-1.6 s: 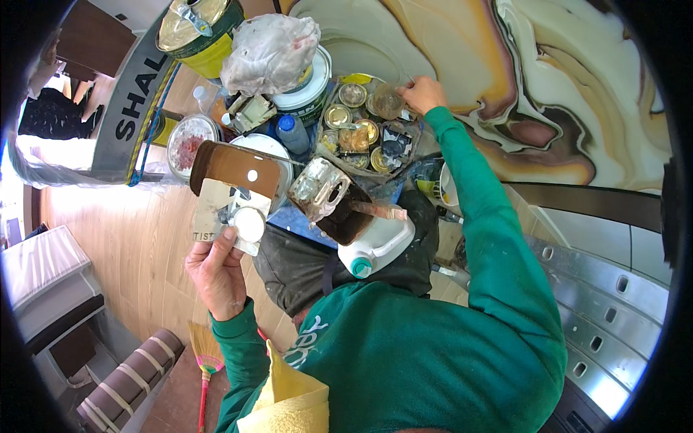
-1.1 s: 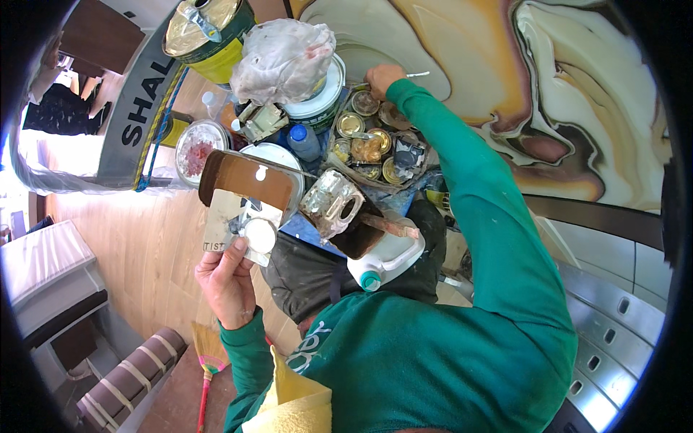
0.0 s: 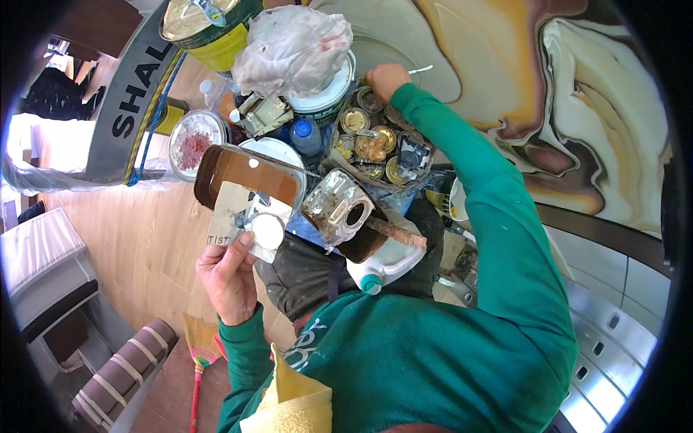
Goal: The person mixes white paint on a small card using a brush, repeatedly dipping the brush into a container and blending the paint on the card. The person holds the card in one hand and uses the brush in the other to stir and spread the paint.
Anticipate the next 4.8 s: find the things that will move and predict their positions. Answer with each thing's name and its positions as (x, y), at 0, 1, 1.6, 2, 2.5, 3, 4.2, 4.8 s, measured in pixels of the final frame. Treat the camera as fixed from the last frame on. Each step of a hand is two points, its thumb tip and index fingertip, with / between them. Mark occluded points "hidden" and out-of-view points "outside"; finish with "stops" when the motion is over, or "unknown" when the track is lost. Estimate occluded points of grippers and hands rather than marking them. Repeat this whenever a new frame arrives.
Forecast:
paint-stained card with cap of white paint: (249, 221) (255, 220) (256, 214) (255, 213) (254, 214) (258, 213) (263, 211) (317, 242)
thin paint-covered brush: (410, 71) (395, 65) (378, 81) (374, 83) (372, 86) (391, 70) (410, 84) (462, 227)
gold jar lid with yellow underside: (369, 100) (355, 119) stops
left hand: (239, 239)/(236, 225) (246, 237)/(244, 231) (244, 232)/(242, 221) (246, 227)/(243, 222) (245, 230)/(242, 224) (249, 225)/(247, 225) (251, 230)/(250, 221) (305, 262)/(304, 245)
right hand: (375, 84)/(375, 84) (379, 62)/(388, 68) (370, 85)/(373, 83) (369, 89)/(372, 84) (372, 89)/(370, 85) (381, 71)/(383, 77) (441, 69)/(427, 77) (524, 223)/(498, 220)

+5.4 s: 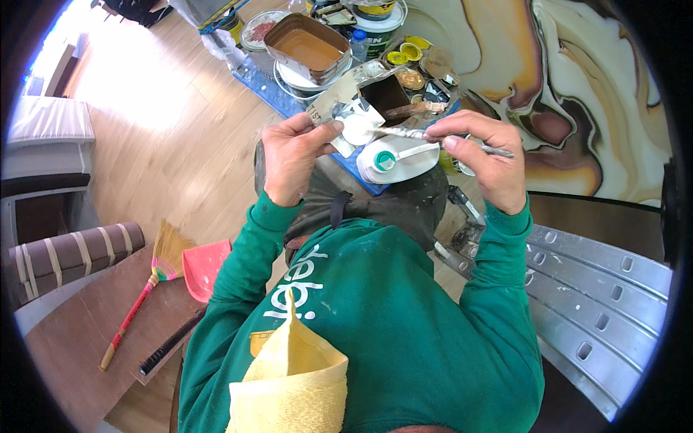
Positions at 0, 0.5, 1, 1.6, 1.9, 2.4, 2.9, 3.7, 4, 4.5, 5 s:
paint-stained card with cap of white paint: (345, 115) (351, 121) (363, 123) (367, 125) (370, 122) (372, 120) (372, 117) (378, 113) (385, 114) (391, 112) (394, 113)
thin paint-covered brush: (439, 139) (446, 159) (450, 171) (457, 163) (461, 166) (455, 164) (454, 165) (457, 161) (455, 169) (464, 167) (466, 168)
left hand: (336, 125)/(335, 117) (343, 134)/(342, 130) (355, 135)/(352, 132) (361, 135)/(359, 131) (362, 134)/(361, 131) (366, 132)/(364, 131) (367, 128)/(363, 129) (368, 123)/(368, 121) (373, 122)/(371, 122) (384, 122)/(378, 124) (386, 123)/(374, 133)
right hand: (448, 142)/(433, 131) (456, 162)/(443, 149) (455, 171)/(443, 160) (458, 167)/(447, 158) (469, 169)/(458, 159) (455, 166)/(445, 157) (458, 163)/(448, 152) (458, 167)/(451, 153) (456, 176)/(448, 162) (467, 174)/(458, 159) (468, 172)/(462, 158)

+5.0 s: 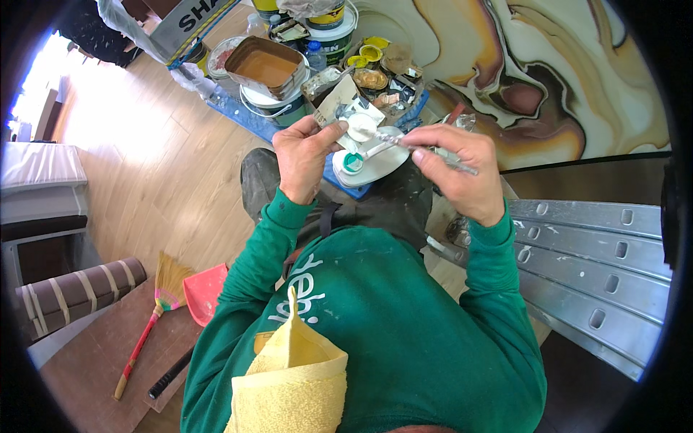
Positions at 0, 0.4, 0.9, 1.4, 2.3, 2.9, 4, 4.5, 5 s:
left hand: (342, 123)/(333, 135) (343, 121)/(335, 132) (344, 123)/(340, 124) (343, 120)/(340, 123) (344, 123)/(334, 136) (347, 123)/(337, 134) (348, 124)/(327, 139) (348, 127)/(341, 130) (352, 126)/(349, 128)

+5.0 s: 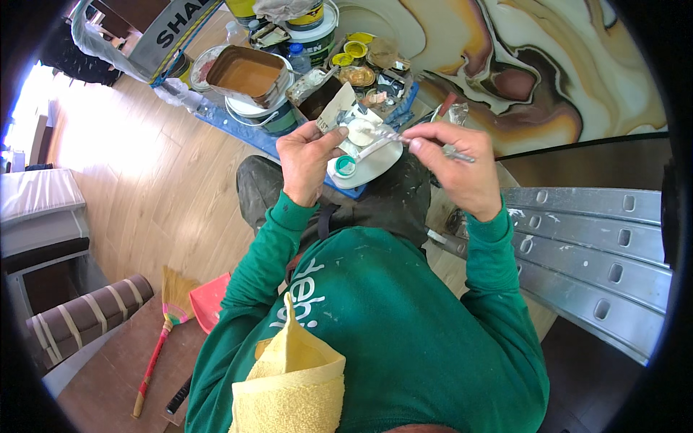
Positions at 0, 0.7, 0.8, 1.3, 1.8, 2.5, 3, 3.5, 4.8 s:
paint-stained card with cap of white paint: (349, 118) (349, 117) (349, 117) (349, 119) (348, 122) (350, 118) (364, 100) (369, 96) (374, 110)
thin paint-covered brush: (421, 145) (421, 151) (425, 151) (417, 146) (429, 137) (436, 141) (449, 141) (458, 142) (448, 143)
left hand: (340, 131)/(337, 132) (342, 128)/(337, 132) (342, 128)/(337, 135) (342, 130)/(341, 127) (341, 132)/(335, 140) (343, 130)/(336, 136) (354, 112)/(353, 109) (361, 109)/(359, 102) (367, 119)/(366, 120)
right hand: (423, 145)/(416, 137) (421, 148)/(415, 141) (423, 149)/(416, 144) (418, 142)/(411, 140) (425, 138)/(416, 134) (440, 140)/(430, 134) (475, 148)/(457, 138) (481, 156)/(469, 141) (454, 137)/(442, 137)

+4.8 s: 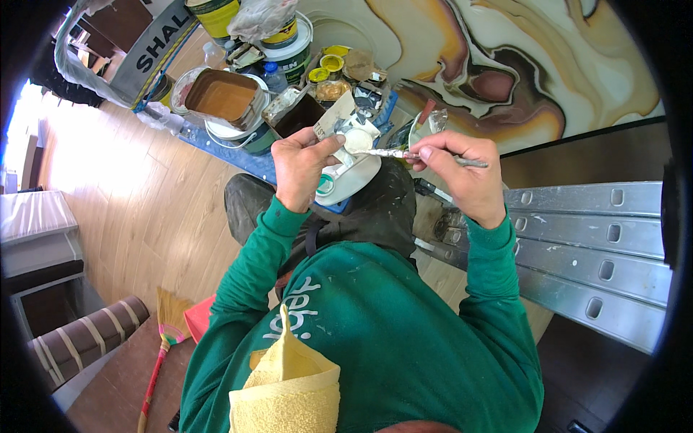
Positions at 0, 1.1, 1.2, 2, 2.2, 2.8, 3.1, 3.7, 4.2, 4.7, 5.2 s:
paint-stained card with cap of white paint: (346, 128) (313, 100) (306, 101) (292, 119) (288, 120) (285, 120) (293, 110) (337, 106) (344, 114) (349, 112) (352, 101)
thin paint-covered brush: (420, 157) (423, 138) (429, 131) (392, 119) (385, 121) (393, 118) (383, 121) (421, 124) (421, 126) (421, 123) (416, 102)
left hand: (340, 137)/(339, 138) (307, 110)/(304, 105) (298, 110)/(295, 104) (284, 129)/(281, 124) (280, 130)/(276, 123) (278, 130)/(274, 122) (286, 120)/(283, 118) (329, 115)/(327, 114) (339, 122)/(337, 122) (344, 119)/(342, 117) (346, 108)/(343, 106)
right hand: (425, 150)/(414, 151) (451, 151)/(435, 143) (456, 144)/(442, 135) (400, 117)/(393, 115) (391, 120)/(385, 118) (395, 117)/(391, 115) (388, 124)/(386, 119) (439, 124)/(424, 120) (422, 124)/(412, 122) (434, 110)/(421, 119) (450, 104)/(437, 105)

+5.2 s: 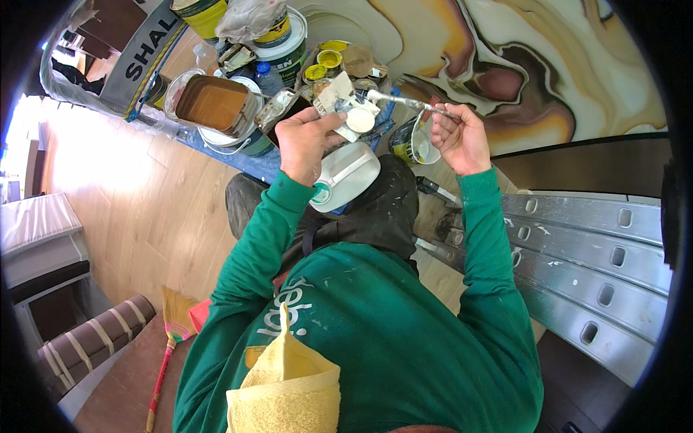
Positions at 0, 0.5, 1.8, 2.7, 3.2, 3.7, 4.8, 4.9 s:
paint-stained card with cap of white paint: (346, 106) (293, 102) (280, 112) (286, 106) (319, 107) (328, 112) (333, 115) (335, 112)
thin paint-covered brush: (417, 104) (389, 108) (387, 115) (419, 100) (398, 121) (409, 119) (393, 119) (397, 117)
left hand: (340, 114)/(337, 111) (286, 111)/(285, 106) (274, 124)/(272, 118) (281, 118)/(279, 111) (312, 117)/(310, 110) (322, 122)/(316, 122) (331, 123)/(326, 119) (331, 121)/(327, 116)
right hand: (453, 107)/(439, 107) (403, 107)/(396, 107) (388, 118)/(386, 114) (440, 116)/(430, 106) (413, 121)/(399, 115) (414, 117)/(401, 115) (418, 102)/(405, 113) (426, 105)/(412, 112)

